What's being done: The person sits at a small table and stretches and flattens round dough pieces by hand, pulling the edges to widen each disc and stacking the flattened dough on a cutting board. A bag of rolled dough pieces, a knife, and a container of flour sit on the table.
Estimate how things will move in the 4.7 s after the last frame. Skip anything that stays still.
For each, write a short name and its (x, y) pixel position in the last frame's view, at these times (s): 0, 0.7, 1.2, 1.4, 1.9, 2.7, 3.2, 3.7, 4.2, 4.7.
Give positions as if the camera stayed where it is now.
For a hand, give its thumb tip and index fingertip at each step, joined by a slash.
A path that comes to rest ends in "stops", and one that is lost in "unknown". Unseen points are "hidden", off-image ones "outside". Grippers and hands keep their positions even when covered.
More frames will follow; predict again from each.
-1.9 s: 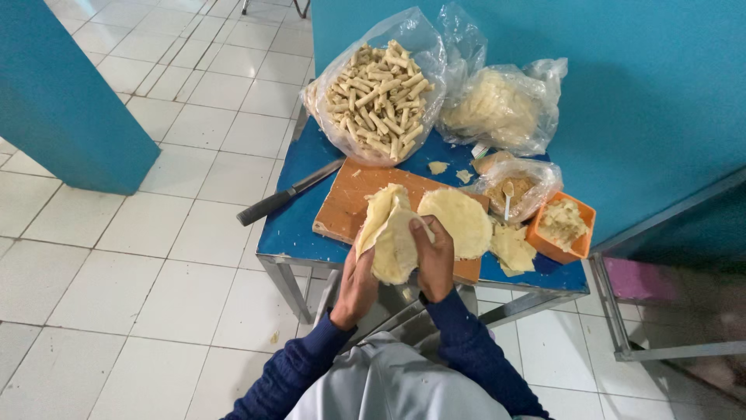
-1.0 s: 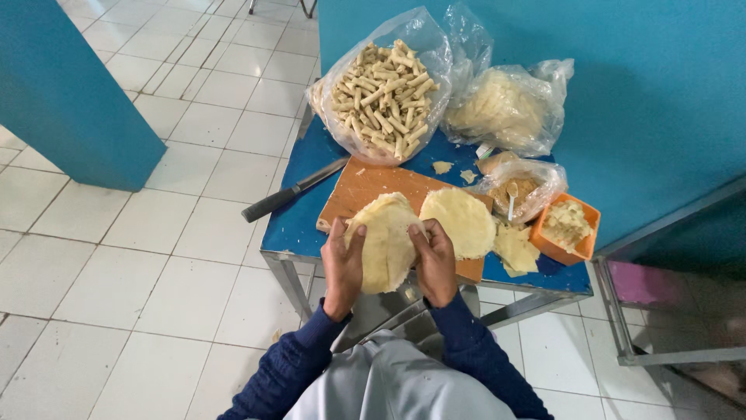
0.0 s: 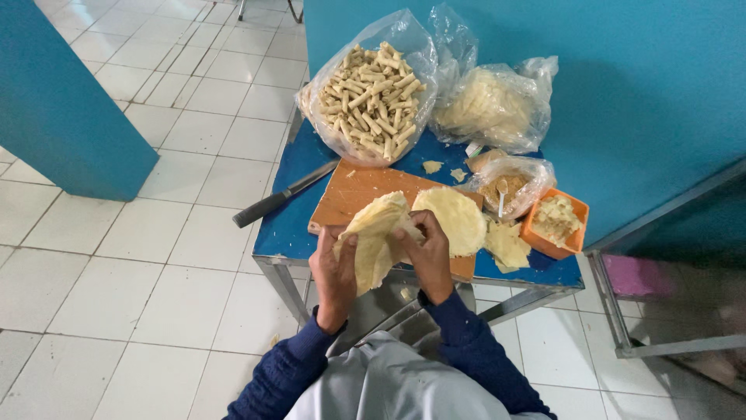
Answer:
stack of round dough wrappers: (373, 238) (354, 229) (345, 226) (341, 232) (348, 235) (367, 222) (371, 222) (376, 226) (374, 230) (379, 235)
thin round dough wrapper: (402, 233) (400, 242) (421, 266) (493, 268) (447, 220) stops
left hand: (352, 235)/(349, 234) (323, 220)/(325, 219) (309, 222)/(311, 209) (306, 225)/(309, 213) (307, 232)/(334, 213) (340, 226)/(352, 198) (349, 228)/(357, 198) (362, 235)/(349, 205) (365, 233)/(366, 236) (380, 250)/(376, 245)
right hand: (396, 229)/(407, 229) (419, 241)/(406, 233) (462, 264)/(445, 255) (525, 256)/(508, 245) (444, 246)/(432, 223) (373, 255)/(378, 240) (375, 253)/(384, 239) (402, 244)/(401, 245) (383, 257)/(379, 247) (395, 248)/(393, 248)

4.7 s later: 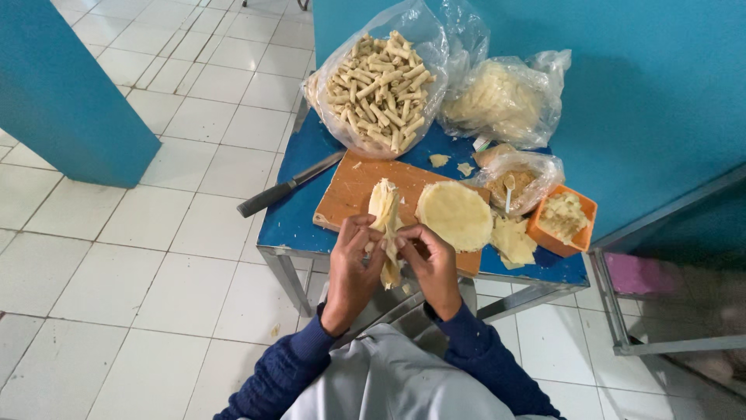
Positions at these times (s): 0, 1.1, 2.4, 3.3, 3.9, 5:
stack of round dough wrappers: (385, 228) (381, 229) (378, 240) (365, 227) (362, 224) (383, 239)
thin round dough wrapper: hidden (395, 241) (391, 247) (392, 243) (434, 266) (454, 214)
left hand: (385, 243)/(382, 238) (378, 246)/(382, 227) (363, 240)/(357, 236) (331, 215)/(334, 220) (320, 212)/(324, 217) (372, 245)/(372, 237)
right hand: (401, 241)/(398, 241) (386, 246)/(397, 229) (412, 231)/(408, 240) (432, 238)/(420, 227) (484, 273)/(469, 261) (433, 246)/(434, 219)

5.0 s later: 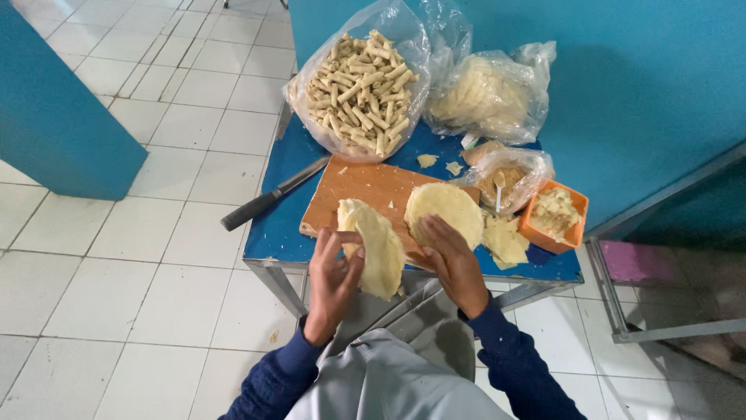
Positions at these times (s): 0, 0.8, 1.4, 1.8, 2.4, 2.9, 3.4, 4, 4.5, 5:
stack of round dough wrappers: (372, 246) (355, 244) (349, 236) (356, 242) (372, 241) (381, 235) (378, 218) (378, 213) (373, 207) (370, 199)
thin round dough wrapper: hidden (418, 266) (536, 229) (443, 214) stops
left hand: (361, 253)/(361, 245) (329, 242)/(338, 222) (308, 233)/(320, 212) (315, 241)/(329, 219) (333, 238)/(356, 216) (365, 242)/(375, 222) (395, 244)/(372, 202) (382, 231)/(380, 208) (369, 228)/(379, 222) (359, 215)/(364, 198)
right hand: (424, 249)/(424, 221) (450, 259)/(430, 252) (547, 232)/(533, 220) (439, 244)/(433, 214) (427, 246)/(431, 206) (388, 253)/(390, 247) (391, 230)/(389, 228) (401, 239)/(396, 239) (389, 229)/(383, 225) (388, 229)/(383, 224)

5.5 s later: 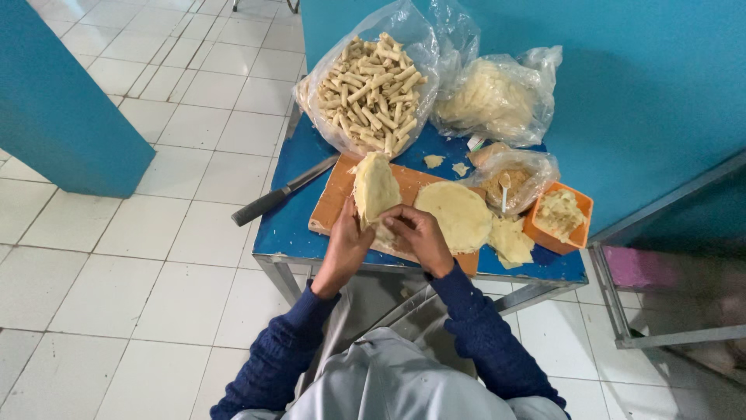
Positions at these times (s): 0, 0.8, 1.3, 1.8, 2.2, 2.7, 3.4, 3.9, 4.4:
stack of round dough wrappers: (377, 196) (382, 192) (378, 195) (380, 196) (387, 202) (389, 206) (386, 212) (384, 217) (373, 221)
left hand: (373, 225)/(370, 193) (372, 222)/(371, 179) (360, 222)/(362, 176) (363, 207)/(360, 191) (368, 212)/(368, 202) (371, 215)/(367, 207) (370, 204)/(360, 207) (369, 217)/(363, 217) (345, 216)/(342, 220)
right hand: (387, 221)/(382, 220) (382, 219)/(377, 207) (397, 215)/(388, 203) (399, 217)/(389, 206) (396, 211)/(397, 208) (390, 212)/(401, 197) (399, 201)/(396, 200) (391, 204)/(398, 203) (401, 213)/(392, 215)

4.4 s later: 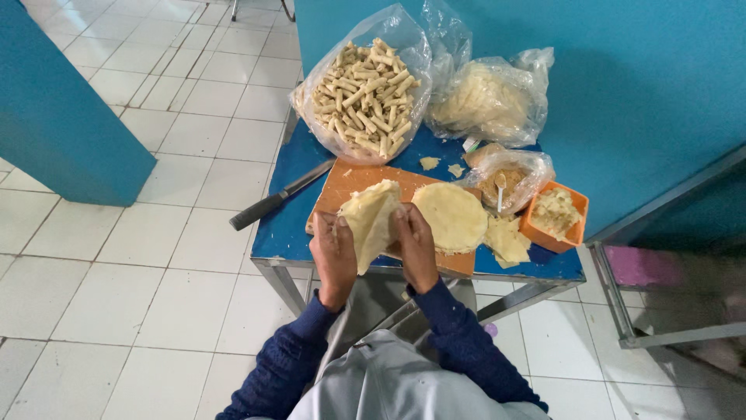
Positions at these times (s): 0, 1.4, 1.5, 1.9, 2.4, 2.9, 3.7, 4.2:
stack of round dough wrappers: (369, 223) (360, 230) (362, 230) (362, 228) (362, 232) (352, 218) stops
thin round dough wrapper: hidden hidden hidden (375, 237) (374, 242) (373, 240) (378, 249) (404, 261)
left hand: (341, 219)/(339, 222) (357, 228)/(346, 212) (361, 231)/(349, 215) (357, 231)/(345, 215) (353, 235)/(347, 218) (343, 227)/(332, 218) (333, 214)/(320, 214) (334, 205)/(322, 202)
right hand: (398, 215)/(388, 217) (374, 215)/(379, 209) (378, 216)/(383, 211) (385, 215)/(380, 215) (380, 216)/(387, 221) (394, 224)/(388, 224) (406, 245)/(396, 234) (434, 262)/(421, 250)

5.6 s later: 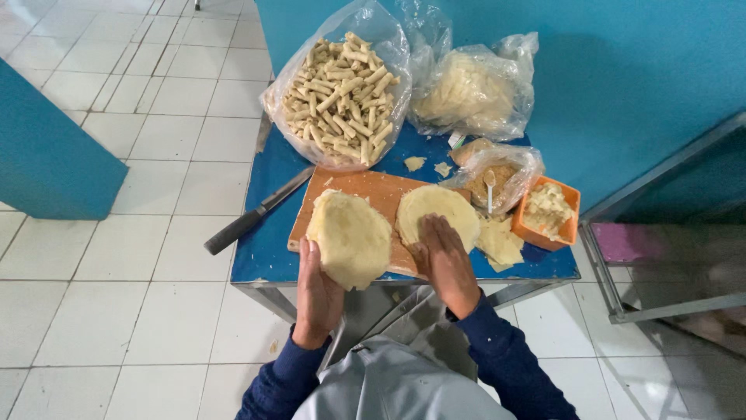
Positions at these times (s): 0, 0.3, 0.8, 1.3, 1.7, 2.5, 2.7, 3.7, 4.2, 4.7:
stack of round dough wrappers: (349, 239) (359, 229) (362, 219) (365, 218) (364, 217) (354, 230) (360, 224) (354, 235) (339, 237) (333, 234)
thin round dough wrapper: hidden hidden hidden (377, 224) (374, 228) (377, 230) (380, 227) (375, 238) (386, 240) (409, 246)
left hand: (311, 243)/(324, 221) (342, 235)/(344, 217) (382, 242)/(352, 207) (360, 234)/(356, 223) (353, 235)/(355, 217) (340, 232)/(336, 237) (348, 243)/(345, 235) (342, 240)/(338, 225) (313, 230)/(314, 233) (293, 225)/(297, 223)
right hand: (418, 244)/(425, 216) (360, 274)/(371, 242) (381, 242)/(378, 242) (387, 218)/(384, 217) (354, 242)/(373, 206) (382, 218)/(376, 211) (367, 226)/(381, 209) (367, 231)/(374, 218) (398, 226)/(397, 232) (447, 256)/(434, 246)

